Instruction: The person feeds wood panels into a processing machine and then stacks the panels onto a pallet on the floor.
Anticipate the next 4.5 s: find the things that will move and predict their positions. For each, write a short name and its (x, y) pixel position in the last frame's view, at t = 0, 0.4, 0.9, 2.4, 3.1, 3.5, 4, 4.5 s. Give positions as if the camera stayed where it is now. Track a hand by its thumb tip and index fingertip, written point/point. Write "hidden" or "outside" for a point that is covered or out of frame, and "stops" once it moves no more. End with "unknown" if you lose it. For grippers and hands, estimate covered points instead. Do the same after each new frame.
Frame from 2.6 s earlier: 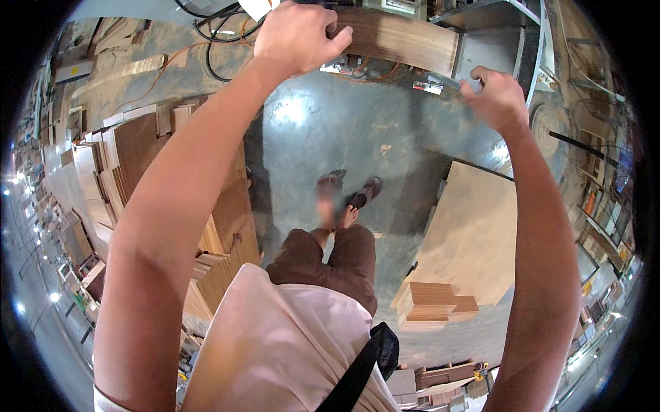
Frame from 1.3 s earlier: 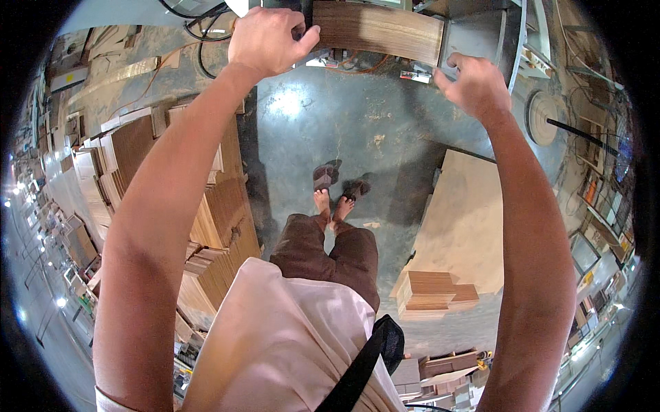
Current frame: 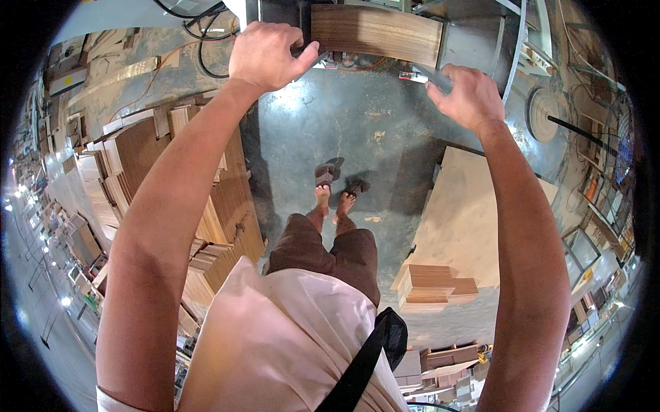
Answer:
right hand: (430, 84)/(447, 79) (430, 84)/(449, 80) (431, 85)/(450, 81) (435, 84)/(448, 76) (433, 83)/(448, 76) (432, 84)/(447, 75) (434, 78)/(448, 66) (436, 79)/(451, 68)

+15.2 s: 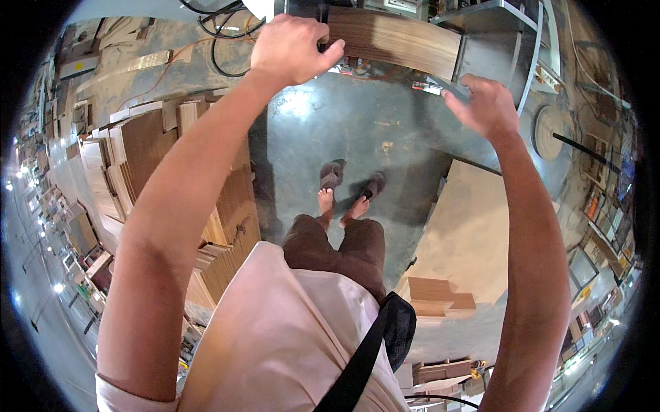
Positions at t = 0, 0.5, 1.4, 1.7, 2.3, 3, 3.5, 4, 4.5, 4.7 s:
left hand: (338, 43)/(315, 41) (336, 42)/(308, 42) (338, 47)/(316, 44) (342, 47)/(319, 47) (335, 45)/(316, 46) (335, 47)/(317, 46) (338, 57)/(321, 55) unknown
right hand: (447, 93)/(464, 85) (443, 90)/(463, 80) (449, 89)/(465, 87) (453, 87)/(465, 85) (447, 92)/(460, 96) (449, 87)/(459, 91) (377, 178)/(382, 185) (353, 263)/(349, 264) (358, 257)/(354, 255) (364, 246)/(361, 243)

